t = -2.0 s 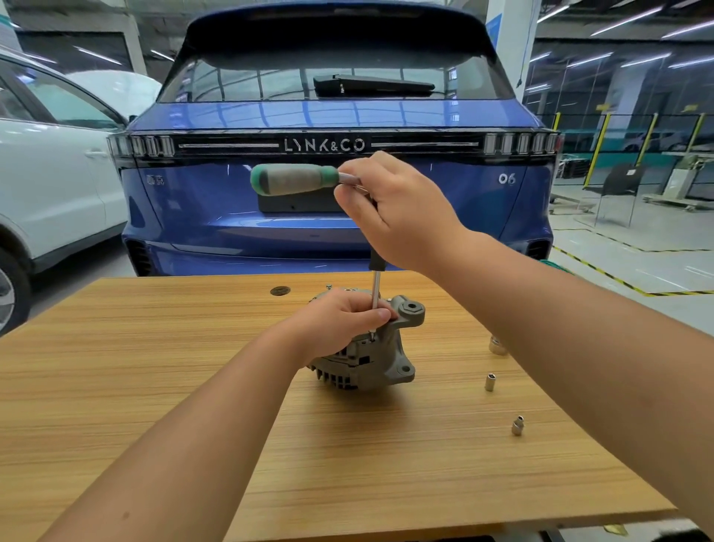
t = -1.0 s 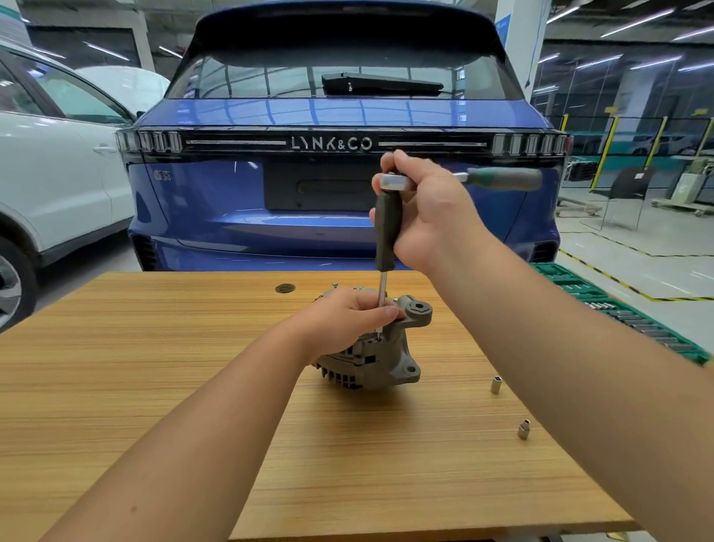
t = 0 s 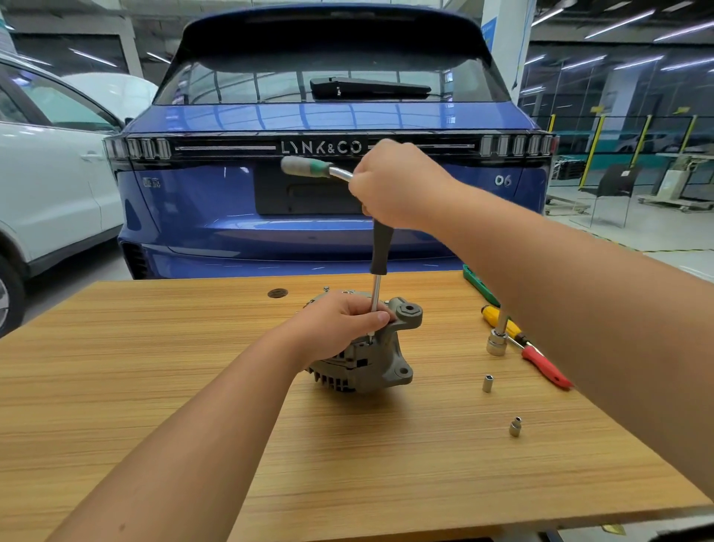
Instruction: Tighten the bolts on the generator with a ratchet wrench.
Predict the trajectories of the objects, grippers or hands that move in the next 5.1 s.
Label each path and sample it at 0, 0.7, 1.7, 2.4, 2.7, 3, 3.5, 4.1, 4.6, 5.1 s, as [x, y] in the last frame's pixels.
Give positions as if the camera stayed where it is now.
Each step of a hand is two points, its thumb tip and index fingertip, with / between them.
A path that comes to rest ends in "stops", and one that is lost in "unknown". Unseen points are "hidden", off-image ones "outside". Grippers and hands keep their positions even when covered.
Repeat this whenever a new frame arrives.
ratchet wrench with green-grey handle and black extension: [336, 172] [354, 187] [383, 189] [335, 187] [313, 180] [359, 174] [342, 197] [324, 187] [348, 173] [363, 186]
right hand: [362, 178]/[372, 199] [356, 189]/[340, 188] [370, 175]/[357, 172] [340, 188]/[334, 183] [329, 181]/[364, 210] [359, 181]/[346, 186] [350, 195]/[334, 190] [339, 182]/[332, 202] [352, 185]/[343, 194] [372, 191]/[357, 184]

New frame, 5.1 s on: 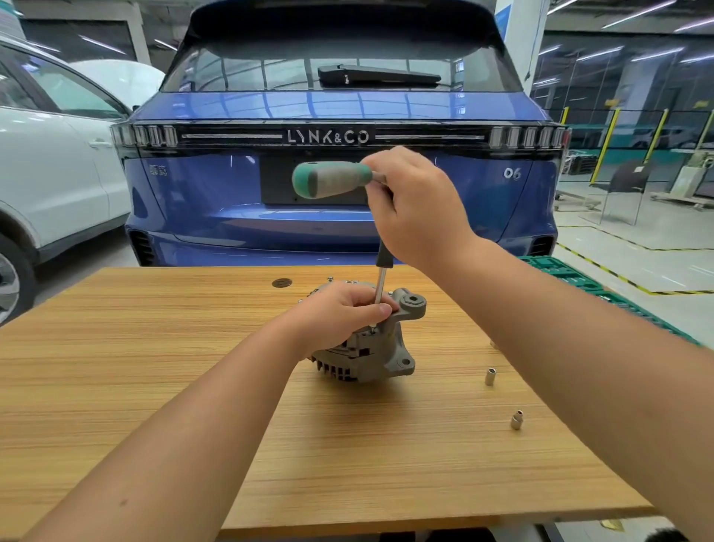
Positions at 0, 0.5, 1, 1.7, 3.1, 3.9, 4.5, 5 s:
ratchet wrench with green-grey handle and black extension: [369, 174] [356, 172] [378, 163] [361, 178] [357, 175] [320, 171] [363, 183] [314, 183]
right hand: [378, 179]/[364, 173] [360, 172]/[347, 181] [367, 164]/[359, 170] [354, 179]/[349, 173] [358, 182]/[353, 177] [340, 173]/[358, 197] [359, 177]/[346, 157] [327, 182]/[324, 179]

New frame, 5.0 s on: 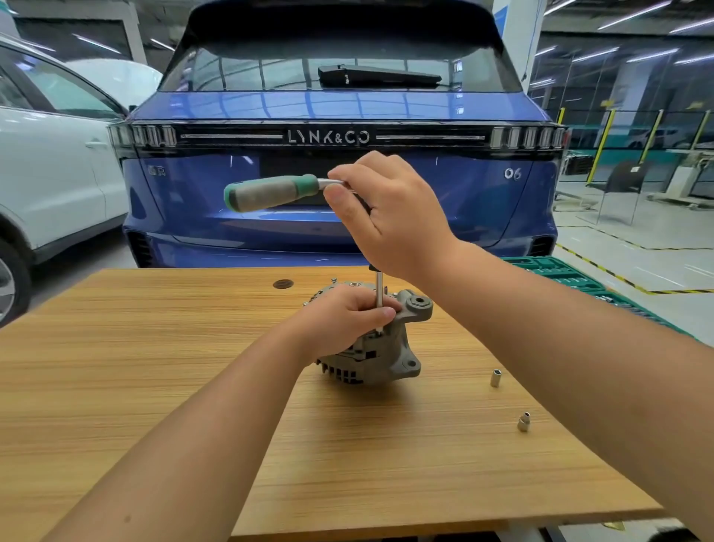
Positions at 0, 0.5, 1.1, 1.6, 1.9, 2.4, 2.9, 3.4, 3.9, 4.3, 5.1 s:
ratchet wrench with green-grey handle and black extension: [321, 183] [361, 164] [372, 174] [304, 184] [376, 166] [348, 183] [353, 175] [356, 168] [469, 180] [330, 178] [381, 168]
right hand: [335, 183]/[331, 179] [364, 175]/[359, 186] [366, 183]/[365, 190] [320, 183]/[348, 213] [366, 171]/[356, 176] [355, 183]/[349, 187] [367, 173]/[357, 194] [366, 176]/[349, 186] [398, 163]/[413, 170] [334, 187]/[349, 183] [369, 173]/[361, 179]

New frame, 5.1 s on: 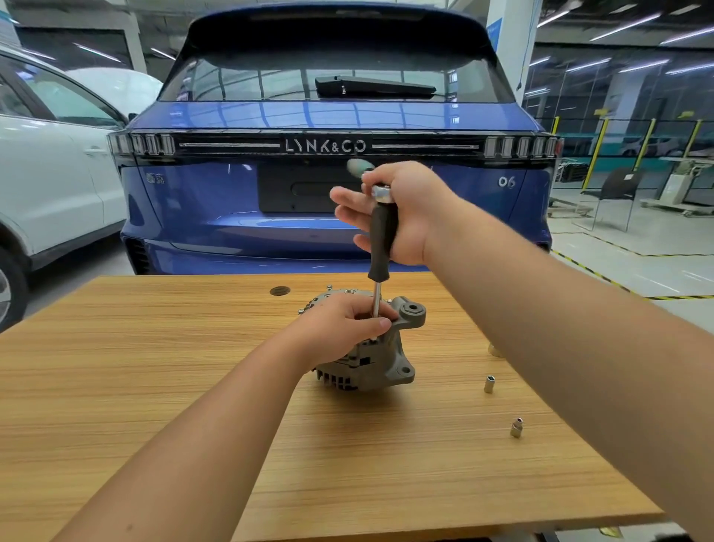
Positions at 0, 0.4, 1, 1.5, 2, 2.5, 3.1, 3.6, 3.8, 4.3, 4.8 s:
ratchet wrench with green-grey handle and black extension: [374, 179] [400, 195] [346, 189] [355, 179] [365, 200] [336, 203] [356, 182] [373, 193] [366, 192] [341, 195] [378, 189]
right hand: [363, 183]/[355, 189] [375, 184]/[364, 176] [347, 188]/[340, 196] [360, 187]/[351, 195] [367, 201]/[350, 190] [344, 198]/[327, 188] [361, 190]/[349, 193] [371, 196]/[355, 185] [363, 198]/[353, 194] [354, 192]/[346, 206] [365, 187]/[349, 189]

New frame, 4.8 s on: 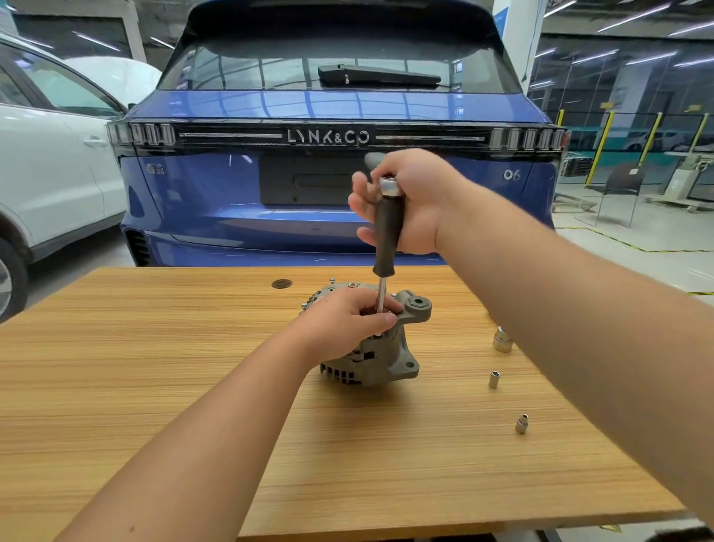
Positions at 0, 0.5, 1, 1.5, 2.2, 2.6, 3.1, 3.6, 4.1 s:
ratchet wrench with green-grey handle and black extension: [385, 179] [365, 197] [369, 196] [345, 172] [370, 197] [368, 193] [336, 172] [449, 179] [368, 201]
right hand: [372, 177]/[355, 179] [362, 198]/[345, 184] [377, 191]/[353, 166] [355, 180]/[354, 202] [370, 192]/[354, 175] [372, 195]/[358, 165] [347, 181]/[359, 205] [389, 167]/[386, 158] [366, 202]/[352, 177]

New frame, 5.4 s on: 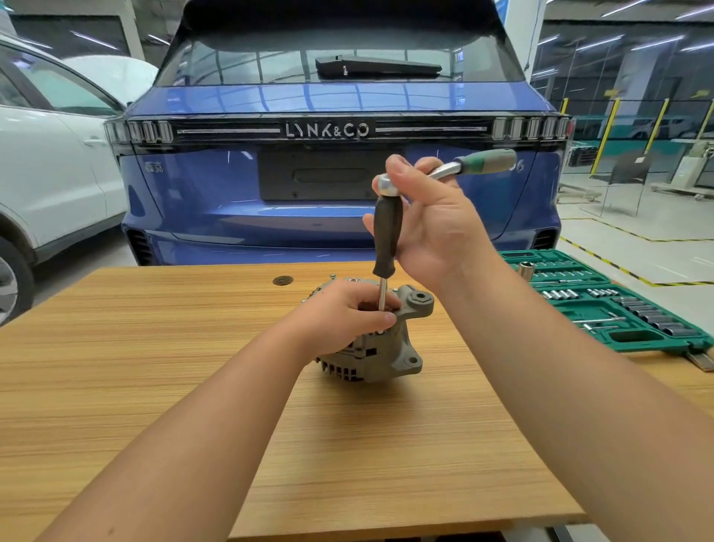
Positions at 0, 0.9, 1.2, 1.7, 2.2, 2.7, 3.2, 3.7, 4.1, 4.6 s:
ratchet wrench with green-grey handle and black extension: [450, 169] [435, 170] [438, 184] [445, 167] [435, 188] [437, 165] [460, 176] [460, 170] [465, 179] [467, 173]
right hand: [385, 169]/[416, 174] [378, 167]/[366, 170] [373, 188]/[374, 174] [421, 145]/[368, 164] [387, 176]/[380, 171] [395, 159]/[361, 161] [409, 157]/[380, 152] [388, 172]/[377, 158] [396, 166]/[387, 149] [390, 169]/[387, 166]

